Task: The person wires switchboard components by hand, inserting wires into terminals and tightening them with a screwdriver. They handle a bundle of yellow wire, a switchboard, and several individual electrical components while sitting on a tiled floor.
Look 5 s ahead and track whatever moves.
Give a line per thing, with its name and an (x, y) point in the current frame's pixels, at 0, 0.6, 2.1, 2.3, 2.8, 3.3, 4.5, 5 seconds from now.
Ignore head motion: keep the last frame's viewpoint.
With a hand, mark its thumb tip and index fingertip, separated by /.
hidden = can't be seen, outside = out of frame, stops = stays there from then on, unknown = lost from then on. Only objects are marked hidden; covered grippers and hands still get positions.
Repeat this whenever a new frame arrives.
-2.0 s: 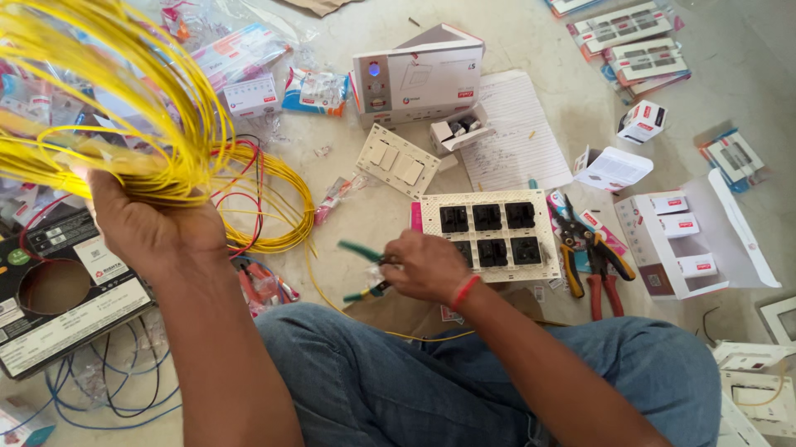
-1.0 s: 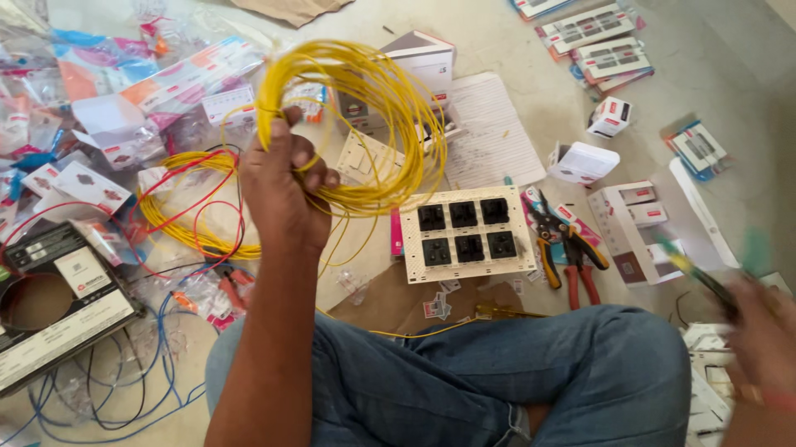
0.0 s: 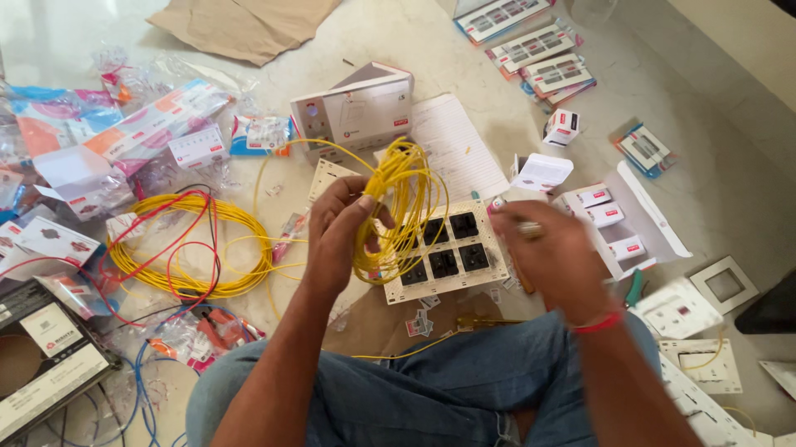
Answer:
large coil of yellow wire: (398, 211) (385, 194) (334, 214) (352, 199) (352, 209) (324, 228) (340, 220) (371, 241)
small yellow-handled screwdriver: (527, 228) (416, 260) (389, 329) (386, 379) (507, 251) (459, 306) (419, 215) (424, 216)
left hand: (367, 202)/(375, 186) (375, 208)/(374, 185) (355, 217)/(377, 200) (364, 230)/(389, 214) (330, 219)/(361, 207) (323, 194)/(352, 187) (352, 200)/(368, 215) (329, 198)/(351, 201)
right hand: (501, 226)/(504, 213) (388, 248)/(389, 236) (369, 310)/(370, 301) (369, 348)/(375, 342) (476, 238)/(467, 247) (429, 271)/(438, 257) (379, 213)/(373, 197) (388, 210)/(386, 204)

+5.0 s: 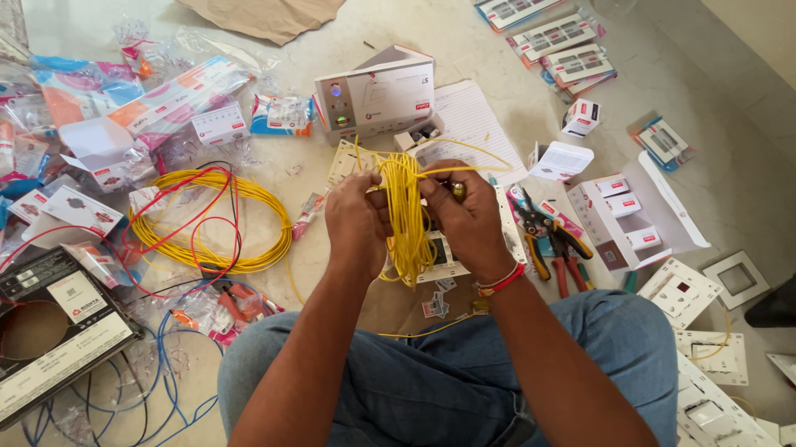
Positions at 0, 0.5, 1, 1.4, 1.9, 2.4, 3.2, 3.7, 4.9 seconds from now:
large coil of yellow wire: (404, 214) (409, 207) (408, 195) (404, 202) (389, 195) (389, 179) (266, 121) (246, 230) (280, 220)
small yellow-handled screwdriver: (458, 190) (458, 183) (466, 177) (452, 180) (470, 170) (438, 163) (455, 107) (406, 195) (504, 219)
left hand: (365, 170)/(384, 175) (419, 199)/(391, 149) (402, 192)/(378, 151) (399, 190)/(392, 147) (348, 171)/(335, 136) (412, 204)/(352, 132) (230, 159)/(221, 118) (347, 236)/(306, 213) (422, 210)/(424, 207)
right hand: (423, 184)/(420, 178) (428, 179)/(432, 171) (436, 178)/(440, 165) (421, 184)/(425, 159) (433, 171)/(437, 148) (405, 160)/(411, 154) (404, 114)/(403, 117) (373, 202)/(374, 207) (481, 221)/(473, 220)

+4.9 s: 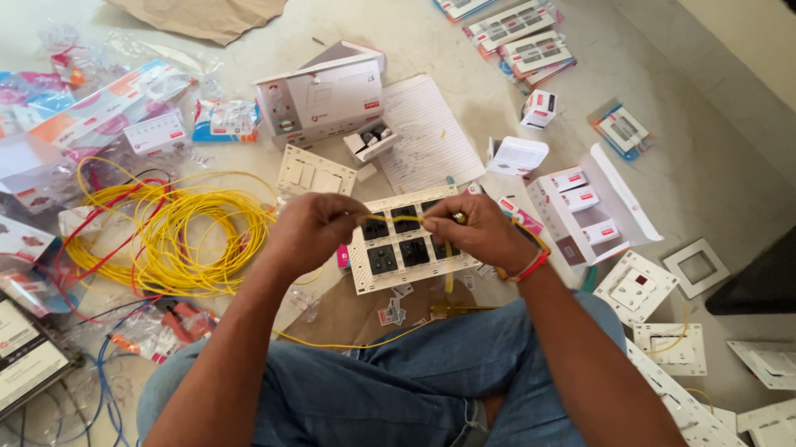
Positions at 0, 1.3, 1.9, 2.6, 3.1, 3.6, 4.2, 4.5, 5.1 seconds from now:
large coil of yellow wire: (199, 238) (213, 233) (216, 230) (234, 232) (218, 234) (212, 226) (217, 226) (219, 227) (223, 228)
small yellow-handled screwdriver: (455, 223) (476, 205) (449, 216) (490, 285) stops
orange-and-black wire stripper: (508, 233) (508, 233) (508, 233) (503, 227) (506, 222) (426, 228) (414, 225) (416, 226) (421, 228)
left hand: (361, 219)/(366, 215) (331, 229)/(333, 227) (410, 225)/(410, 212) (382, 202)/(387, 202) (366, 186)/(373, 191) (370, 184)/(369, 188) (382, 191)/(381, 192) (385, 191)/(384, 195) (388, 193)/(385, 201)
right hand: (427, 228)/(421, 226) (459, 207)/(461, 203) (426, 216)/(427, 211) (500, 238)/(513, 225) (499, 245)/(527, 217) (436, 264)/(416, 230) (426, 270)/(399, 231) (414, 266)/(400, 230) (417, 258)/(418, 238)

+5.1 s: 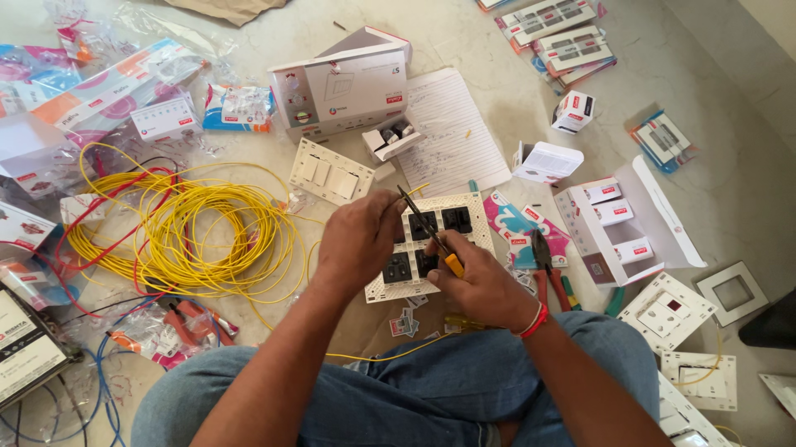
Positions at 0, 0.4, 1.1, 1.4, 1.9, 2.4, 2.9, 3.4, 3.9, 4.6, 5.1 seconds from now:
orange-and-black wire stripper: (435, 242) (441, 238) (428, 246) (431, 244) (435, 242) (442, 246) (442, 239) (489, 225) (437, 245) (442, 247) (449, 253)
left hand: (401, 203)/(398, 211) (422, 215)/(377, 227) (381, 201)/(382, 181) (389, 207)/(363, 163) (397, 200)/(393, 207) (411, 222)/(391, 220) (419, 218)/(367, 236) (363, 191)/(366, 207) (401, 209)/(396, 211) (398, 211)/(398, 217) (418, 236)/(384, 237)
right hand: (429, 276)/(431, 252) (441, 280)/(428, 260) (425, 290)/(407, 253) (421, 282)/(409, 257) (426, 281)/(412, 253) (432, 282)/(429, 258) (431, 280)/(420, 256) (482, 252)/(475, 224) (439, 289)/(419, 253) (431, 278)/(427, 253) (443, 295)/(433, 270)

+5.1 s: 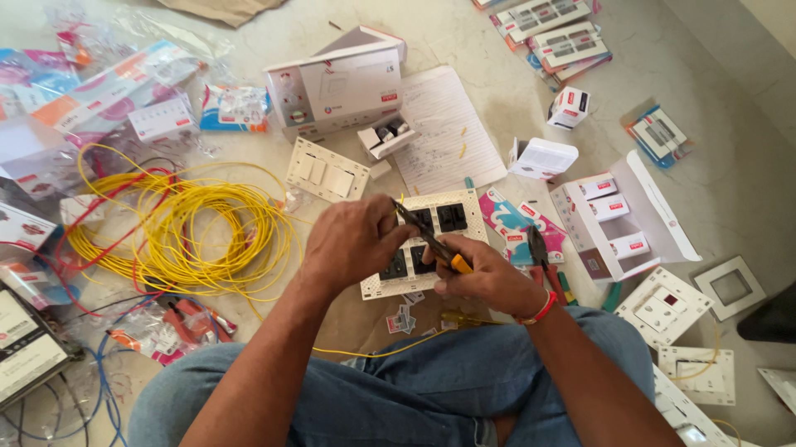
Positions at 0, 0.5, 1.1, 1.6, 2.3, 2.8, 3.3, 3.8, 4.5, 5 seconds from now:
orange-and-black wire stripper: (439, 246) (440, 232) (452, 228) (431, 240) (435, 241) (437, 241) (441, 247) (462, 217) (437, 243) (435, 243)
left hand: (411, 230)/(378, 233) (417, 212)/(369, 227) (363, 187)/(371, 191) (390, 200)/(392, 199) (393, 210)/(392, 206) (392, 206)/(395, 201) (414, 229)/(372, 237) (406, 207)/(361, 221) (389, 218)/(388, 212) (383, 217)/(389, 209)
right hand: (437, 289)/(427, 264) (438, 272)/(424, 247) (451, 268)/(437, 233) (430, 282)/(413, 249) (433, 278)/(421, 246) (433, 278)/(432, 255) (442, 292)/(429, 264) (450, 256)/(442, 230) (434, 283)/(422, 254) (434, 285)/(423, 257)

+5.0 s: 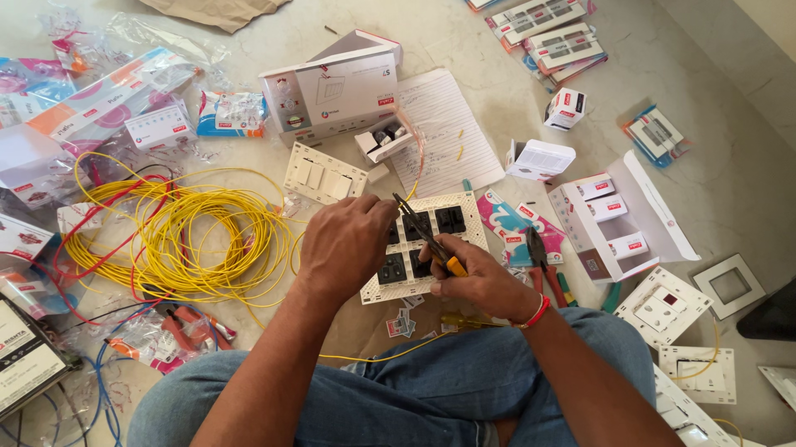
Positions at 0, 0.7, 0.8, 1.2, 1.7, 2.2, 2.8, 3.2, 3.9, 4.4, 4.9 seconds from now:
orange-and-black wire stripper: (435, 247) (442, 253) (443, 246) (465, 225) (470, 232) (431, 254) (433, 248) (433, 247) (430, 245) (430, 249) (443, 251)
left hand: (383, 223)/(389, 214) (414, 234)/(377, 240) (417, 227)/(374, 239) (423, 223)/(368, 240) (368, 205)/(373, 201) (384, 217)/(378, 218) (391, 212)/(393, 209) (398, 213)/(393, 211) (395, 214)/(393, 209) (391, 214)/(393, 212) (417, 231)/(376, 242)
right hand: (435, 289)/(423, 262) (444, 298)/(432, 271) (444, 294)/(430, 266) (462, 260)/(452, 237) (472, 272)/(453, 237) (433, 294)/(415, 263) (431, 285)/(420, 263) (424, 281)/(425, 264) (424, 282)/(421, 263) (422, 276)/(428, 253) (445, 296)/(432, 272)

